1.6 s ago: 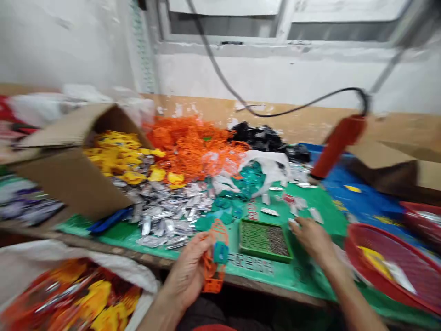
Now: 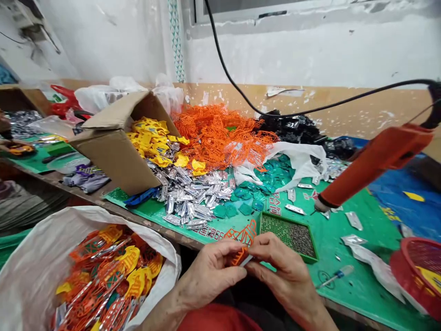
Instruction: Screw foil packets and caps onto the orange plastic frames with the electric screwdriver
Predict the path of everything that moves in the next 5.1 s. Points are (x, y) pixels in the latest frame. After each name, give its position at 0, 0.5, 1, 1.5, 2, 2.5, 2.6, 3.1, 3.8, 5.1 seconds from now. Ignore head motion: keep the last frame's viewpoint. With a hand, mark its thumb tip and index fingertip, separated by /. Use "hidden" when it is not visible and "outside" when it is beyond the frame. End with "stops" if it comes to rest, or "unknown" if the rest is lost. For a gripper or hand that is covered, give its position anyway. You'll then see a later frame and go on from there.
orange plastic frame with teal cap: (239, 245) (248, 246) (249, 246) (249, 246) (247, 251) (251, 255) (250, 254) (248, 252) (243, 249) (242, 256)
silver foil packet: (246, 260) (253, 264) (260, 267) (260, 270) (261, 273) (266, 280) (265, 280) (262, 280) hidden (245, 279)
left hand: (244, 277)/(258, 258) (248, 268)/(266, 266) (243, 267)/(261, 266) (248, 268)/(265, 267) (248, 278)/(264, 280) (250, 283)/(268, 288) (250, 284)/(267, 289) (248, 281)/(267, 287) (241, 280)/(261, 281) (239, 276)/(255, 277)
right hand: (249, 262)/(244, 257) (262, 272)/(259, 260) (265, 276)/(264, 271) (262, 274)/(256, 264) (264, 278)/(262, 275) (268, 292)/(262, 289) (267, 292)/(261, 290) (265, 289)/(260, 292) (259, 284)/(255, 288) (251, 284)/(248, 285)

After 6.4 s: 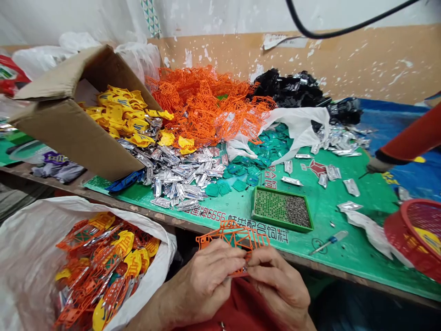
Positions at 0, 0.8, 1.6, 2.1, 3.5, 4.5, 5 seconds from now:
orange plastic frame with teal cap: (234, 241) (234, 240) (234, 242) (234, 237) (243, 246) (229, 265) (224, 236)
orange electric screwdriver: (415, 140) (415, 140) (415, 140) (415, 140) (415, 140) (415, 140) outside
silver foil packet: (245, 268) (246, 268) hidden hidden hidden (237, 245) (229, 221)
left hand: (227, 270)/(252, 268) (230, 271)/(254, 271) (234, 272)/(254, 275) (231, 271)/(253, 274) (227, 267)/(242, 266) (243, 256)/(241, 267) (236, 223)/(232, 236)
right hand: (252, 275)/(245, 278) (252, 273)/(246, 280) (252, 273)/(245, 277) (247, 270)/(236, 256) (245, 266)/(249, 267) (231, 248)/(228, 248) (396, 122)/outside

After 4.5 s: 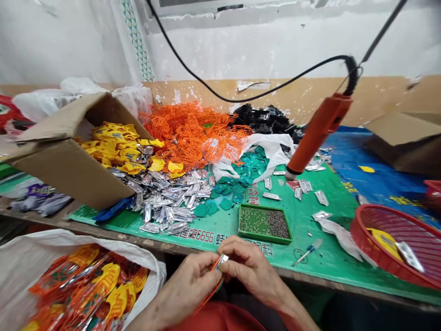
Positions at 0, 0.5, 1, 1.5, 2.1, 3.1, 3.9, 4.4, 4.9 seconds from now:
orange plastic frame with teal cap: (214, 283) (210, 255) (210, 252) (212, 248) (220, 251) stops
orange electric screwdriver: (317, 134) (362, 128) (352, 123) (285, 154) (283, 168) (284, 169) (256, 154) (257, 157) hidden
silver foil packet: (221, 262) (215, 240) (213, 236) (215, 233) (224, 235) (225, 236) stops
left hand: (227, 272)/(226, 284) (220, 241)/(218, 254) (218, 236)/(222, 241) (223, 235)/(227, 241) (229, 235)/(231, 247) (231, 238)/(233, 244) (231, 241)/(238, 241) stops
right hand: (216, 265)/(214, 267) (327, 149)/(362, 131) (326, 125)/(355, 118) (266, 168)/(272, 157) (264, 182)/(273, 175) (264, 183)/(271, 179) (254, 180)/(260, 162) (249, 184)/(254, 164) unknown

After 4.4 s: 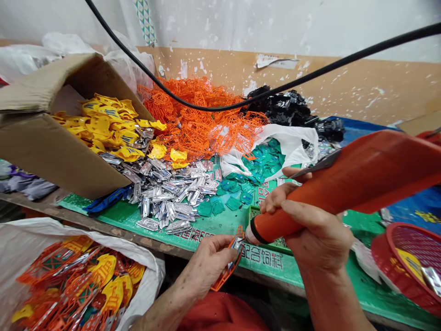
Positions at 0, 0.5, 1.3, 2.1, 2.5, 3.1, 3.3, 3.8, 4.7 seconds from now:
orange plastic frame with teal cap: (230, 262) (231, 266) (229, 242) (233, 239) (236, 239) (239, 242) (239, 242) (237, 240) (236, 244)
orange electric screwdriver: (348, 186) hidden hidden (352, 193) (353, 191) (370, 187) (367, 191) (356, 189) (352, 219)
silver foil packet: (236, 246) (237, 247) (222, 239) (227, 237) (230, 235) (233, 235) (234, 235) (234, 234) (230, 238)
left hand: (239, 254)/(248, 251) (244, 255)/(250, 256) (230, 233)/(225, 232) (237, 232)/(227, 234) (237, 231)/(230, 235) (241, 230)/(235, 233) (239, 232)/(235, 234) (238, 232)/(235, 233) (233, 233)/(230, 234)

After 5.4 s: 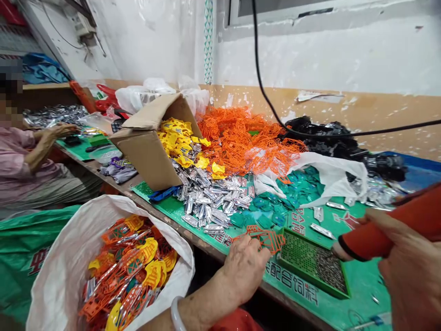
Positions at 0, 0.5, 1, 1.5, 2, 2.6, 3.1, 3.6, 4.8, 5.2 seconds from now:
orange plastic frame with teal cap: (262, 240) (248, 249) (252, 243) (252, 246) (250, 238) (246, 233) (247, 236) (250, 234) stops
orange electric screwdriver: (397, 216) (411, 203) stops
silver foil packet: hidden hidden (223, 213) (266, 223) (269, 227) (268, 227) (267, 241) (269, 241) (276, 240) (274, 240)
left hand: (260, 258)/(264, 263) (260, 267)/(268, 264) (246, 261)/(260, 262) (256, 255)/(260, 244) (252, 237)/(254, 235) (250, 241)/(253, 233) (250, 243)/(249, 242) stops

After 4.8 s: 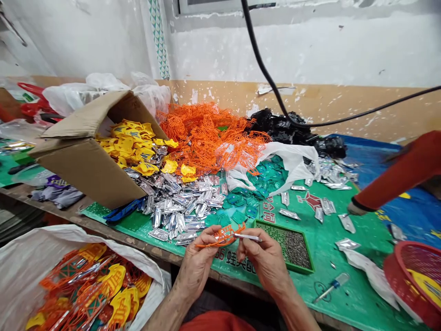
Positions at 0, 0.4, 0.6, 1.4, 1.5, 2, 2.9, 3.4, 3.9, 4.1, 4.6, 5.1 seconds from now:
orange plastic frame with teal cap: (222, 238) (223, 238) (213, 233) (213, 241) (215, 243) (223, 237) (213, 238) (216, 240) (210, 238) (206, 235) (203, 233) (207, 235)
silver foil packet: (247, 237) (245, 237) (250, 223) (219, 214) stops
silver foil packet: (289, 213) (289, 213) (289, 213) (284, 210) (282, 210) (252, 225) (229, 240) (254, 223) (276, 208) (276, 208) (276, 208) hidden
silver foil packet: hidden hidden hidden hidden hidden hidden hidden hidden (224, 187) (224, 188) (224, 191) (224, 223)
left hand: (222, 245)/(219, 244) (223, 245)/(219, 245) (212, 241)/(206, 238) (209, 250)/(202, 243) (213, 252)/(206, 244) (218, 247)/(213, 241) (216, 246)/(212, 239) (213, 250)/(209, 244) (206, 248)/(205, 242) (202, 244)/(200, 240) (199, 245)/(196, 241) (205, 246)/(201, 241)
right hand: (244, 240)/(239, 238) (242, 239)/(237, 239) (245, 221)/(241, 227) (279, 210)/(283, 205) (278, 210)/(281, 205) (255, 224)/(256, 216) (235, 239)/(237, 229) (279, 203)/(281, 197) (222, 188)/(224, 185) (222, 190)/(225, 185) (220, 188)/(223, 184) (225, 221)/(226, 224)

